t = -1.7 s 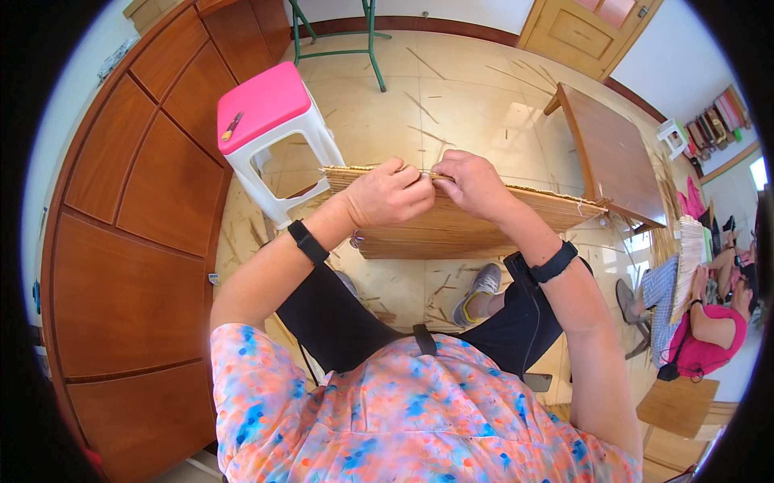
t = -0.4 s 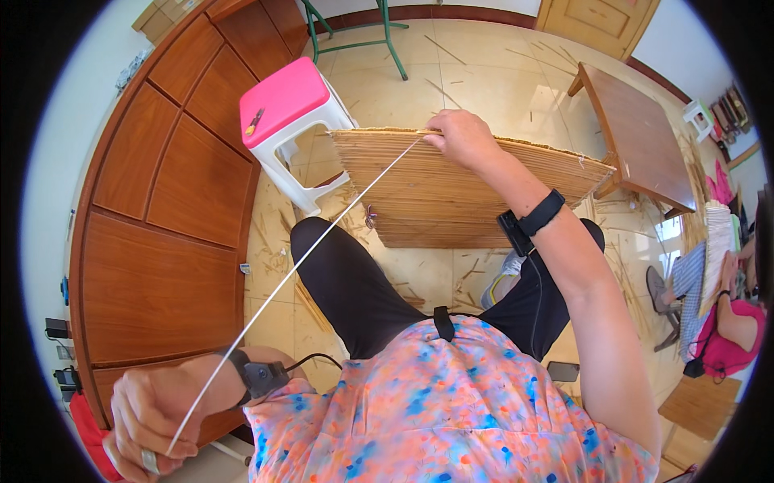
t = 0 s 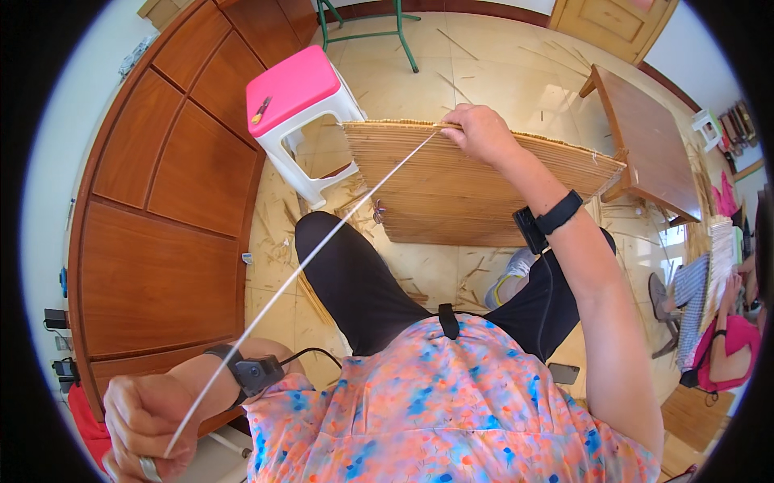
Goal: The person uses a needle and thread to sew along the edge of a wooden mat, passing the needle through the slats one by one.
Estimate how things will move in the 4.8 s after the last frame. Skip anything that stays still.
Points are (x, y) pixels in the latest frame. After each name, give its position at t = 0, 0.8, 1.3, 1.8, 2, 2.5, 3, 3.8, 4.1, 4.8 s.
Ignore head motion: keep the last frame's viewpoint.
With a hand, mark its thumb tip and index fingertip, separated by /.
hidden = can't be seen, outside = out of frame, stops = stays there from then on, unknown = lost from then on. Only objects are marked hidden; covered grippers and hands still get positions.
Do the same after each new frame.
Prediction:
wooden slat mat: (460, 184) (450, 191) (450, 189) (450, 190) (450, 190) (450, 191) (425, 205) (433, 244) (429, 244) (425, 245)
sewing needle with white thread: (166, 456) (432, 174) (434, 173) (431, 173) (431, 173) (430, 174) (416, 211) (411, 322) stops
left hand: outside/(159, 475) (430, 188)/(430, 173) stops
right hand: (443, 131)/(446, 125) (447, 152)/(446, 142) (449, 151)/(448, 142) unknown

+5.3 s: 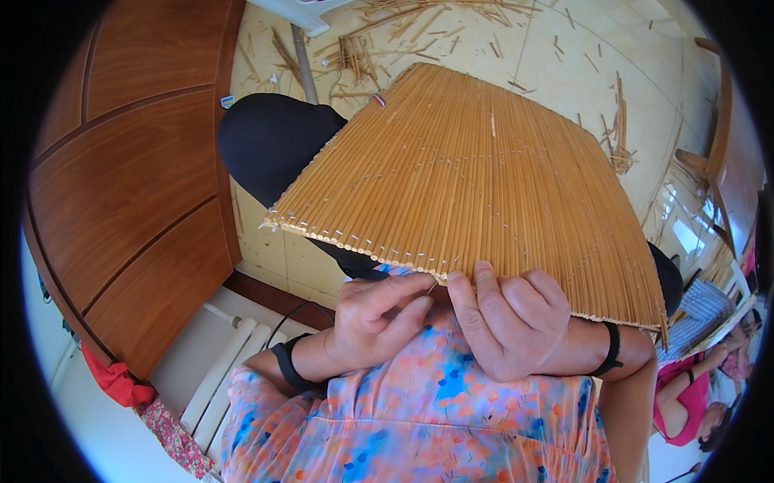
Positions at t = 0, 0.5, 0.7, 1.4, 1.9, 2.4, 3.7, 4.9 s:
wooden slat mat: (481, 181) (482, 183) (481, 184) (481, 185) (484, 186) (484, 185) (484, 184) (488, 209)
sewing needle with white thread: (431, 289) (431, 290) (434, 285) (433, 285) (431, 287) (435, 285) (436, 284) (479, 235)
left hand: (423, 300)/(428, 279) (422, 305)/(432, 277) (423, 297)/(431, 271) (421, 297)/(433, 277) (417, 301)/(431, 279) (424, 292)/(435, 279) (425, 293)/(437, 278) (444, 252)/(457, 248)
right hand: (484, 315)/(468, 273) (476, 305)/(470, 272) (475, 305)/(470, 273) (475, 307)/(470, 273) (474, 305)/(470, 275) (471, 318)/(461, 275) (469, 311)/(465, 276) (506, 278)/(501, 244)

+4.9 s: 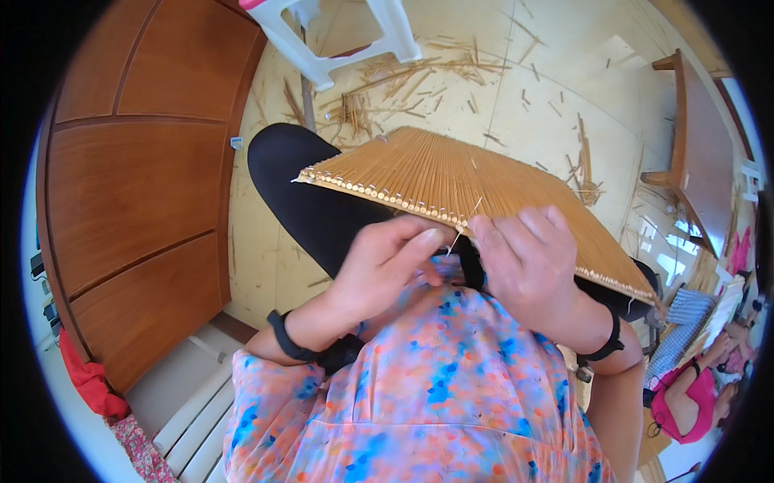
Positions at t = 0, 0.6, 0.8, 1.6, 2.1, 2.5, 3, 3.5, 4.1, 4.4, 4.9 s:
wooden slat mat: (472, 193) (571, 224) (587, 225) (601, 221) (603, 208) (612, 209) (573, 222) (576, 220) (616, 218) (598, 235) (596, 207)
sewing needle with white thread: (466, 225) (542, 233) (562, 235) (592, 250) (594, 228) (583, 213) outside outside (541, 253) (558, 302) (591, 173)
left hand: (438, 238)/(448, 240) (511, 237)/(515, 240) (560, 227)/(561, 229) (563, 208)/(563, 221) (595, 214)/(591, 219) (585, 216)/(581, 224) outside outside (541, 257)/(543, 261) (553, 298)/(555, 303) (563, 143)/(574, 153)
right hand: (491, 252)/(484, 218) (586, 242)/(581, 229) (590, 255)/(586, 239) (611, 286)/(608, 264) (613, 265)/(612, 245) (611, 251)/(604, 237) (583, 209)/(577, 199) (575, 192)/(578, 191) (631, 248)/(630, 231) (614, 280)/(638, 270) (610, 274)/(634, 247)

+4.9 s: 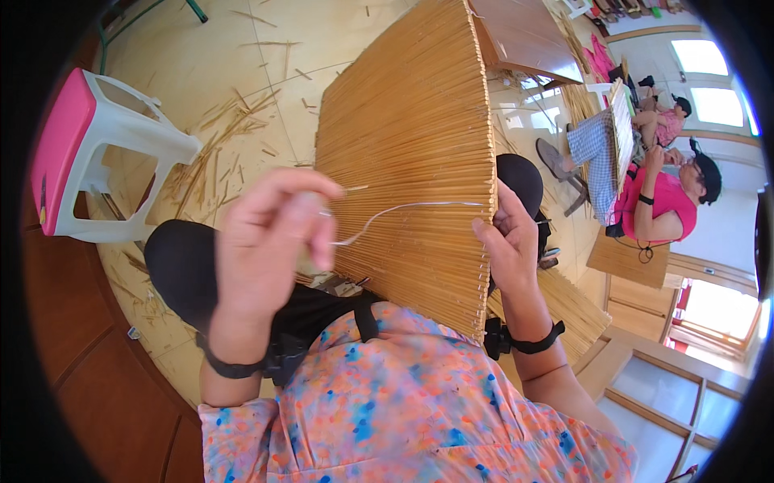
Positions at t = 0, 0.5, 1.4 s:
wooden slat mat: (411, 175) (379, 181) (353, 150)
sewing needle with white thread: (352, 190) hidden (376, 199)
right hand: (474, 223)/(480, 175) (451, 219)/(451, 181) (449, 185)/(448, 199)

